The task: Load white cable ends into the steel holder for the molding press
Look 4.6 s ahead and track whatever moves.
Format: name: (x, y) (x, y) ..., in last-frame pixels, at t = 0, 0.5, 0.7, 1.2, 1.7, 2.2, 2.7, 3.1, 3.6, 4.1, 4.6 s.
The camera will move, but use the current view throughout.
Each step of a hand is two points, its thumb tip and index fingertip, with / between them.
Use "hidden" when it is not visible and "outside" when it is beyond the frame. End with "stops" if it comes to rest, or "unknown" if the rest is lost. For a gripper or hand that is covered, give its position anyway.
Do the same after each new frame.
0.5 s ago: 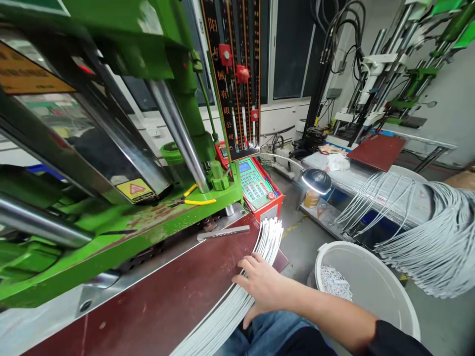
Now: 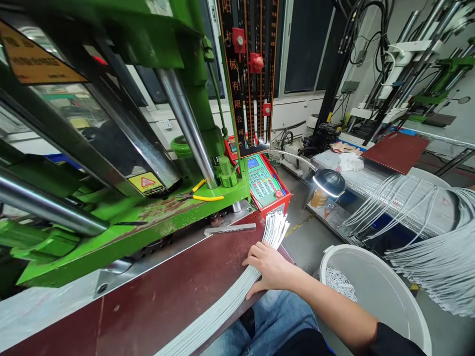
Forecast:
large bundle of white cables: (202, 328) outside outside stops
flat steel holder bar: (230, 228) (226, 228) (221, 235) (201, 256) (204, 253) stops
bunch of four white cables: hidden hidden hidden hidden (193, 296) (191, 312) (193, 316) (200, 341) (265, 329) (267, 345) (266, 354)
right hand: (245, 299)/(244, 263) (236, 239)/(237, 227) (228, 238)/(226, 234) (226, 260)/(221, 249) outside (221, 264)/(213, 273) (223, 274)/(220, 289) (227, 294)/(217, 321) (247, 267)/(247, 298) (242, 277)/(232, 302) (235, 293)/(223, 287)

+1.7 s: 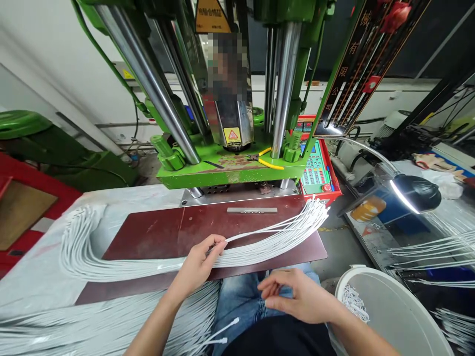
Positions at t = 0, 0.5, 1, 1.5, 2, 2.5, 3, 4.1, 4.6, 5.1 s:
flat steel holder bar: (252, 210) (252, 210) (252, 210) (252, 210) (252, 210) (252, 210) (252, 210) (261, 227) (261, 228) (259, 233)
bunch of four white cables: (241, 235) (242, 244) (244, 247) (245, 266) (295, 288) (294, 301) (289, 306) (262, 318) (267, 320) (268, 322)
left hand: (224, 246)/(223, 248) (226, 260)/(225, 255) (220, 254)/(220, 253) (237, 278)/(236, 264) (298, 303)/(295, 292) (298, 273)/(303, 283) (293, 266)/(301, 270) (265, 259)/(266, 265) (273, 262)/(276, 270) (274, 264)/(276, 273)
right hand: (268, 306)/(260, 292) (275, 221)/(264, 225) (276, 228)/(267, 240) (274, 245)/(258, 260) (295, 234)/(286, 257) (287, 240)/(271, 255) (279, 248)/(267, 240) (266, 231)/(259, 222) (268, 233)/(259, 223) (268, 237)/(257, 229)

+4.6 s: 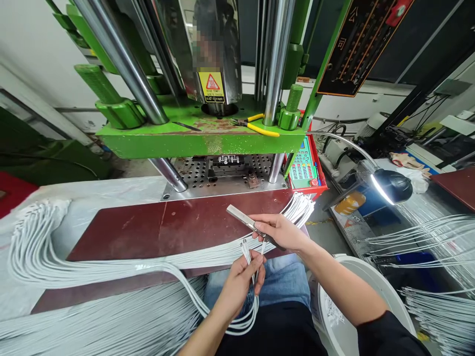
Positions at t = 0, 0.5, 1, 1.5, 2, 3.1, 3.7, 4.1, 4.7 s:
flat steel holder bar: (249, 222) (247, 227) (247, 225) (251, 224) (250, 226) (250, 231) (253, 233) (260, 223) (254, 232)
bunch of four white cables: (254, 311) (252, 315) (252, 312) (253, 302) stops
left hand: (261, 255)/(263, 263) (262, 257)/(264, 265) (264, 255)/(264, 263) (253, 254)/(259, 255) (258, 257)/(259, 264) (253, 254)/(258, 261) (253, 249)/(258, 260) (240, 252)/(245, 268) (242, 251)/(244, 261)
right hand: (256, 226)/(247, 217) (255, 231)/(245, 223) (256, 230)/(246, 222) (260, 227)/(249, 219) (257, 230)/(246, 224) (258, 233)/(247, 226) (260, 236)/(248, 228) (264, 226)/(253, 219) (259, 234)/(247, 227)

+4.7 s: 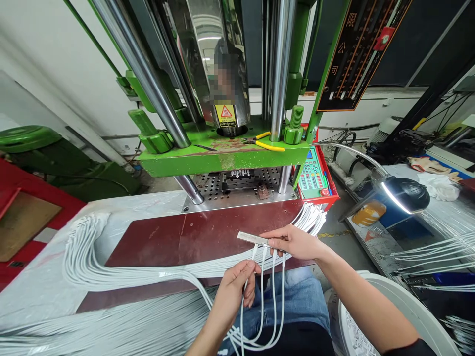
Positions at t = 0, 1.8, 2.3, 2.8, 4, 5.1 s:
flat steel holder bar: (264, 242) (255, 223) stops
bunch of four white cables: (268, 321) (274, 278) stops
flat steel holder bar: hidden hidden hidden (235, 179) (231, 204) (239, 206)
white plastic molding runner: (240, 174) hidden hidden (232, 180) (369, 258) hidden

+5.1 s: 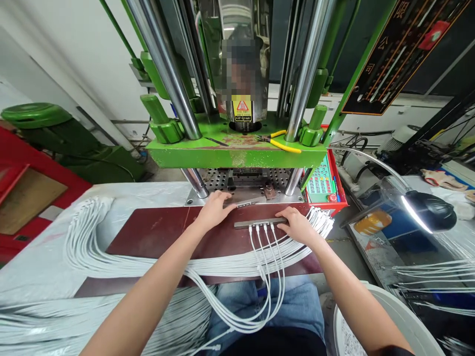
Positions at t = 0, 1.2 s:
left hand: (235, 206)/(231, 198) (266, 286)/(260, 301)
right hand: (281, 224)/(277, 214) (366, 294)/(367, 289)

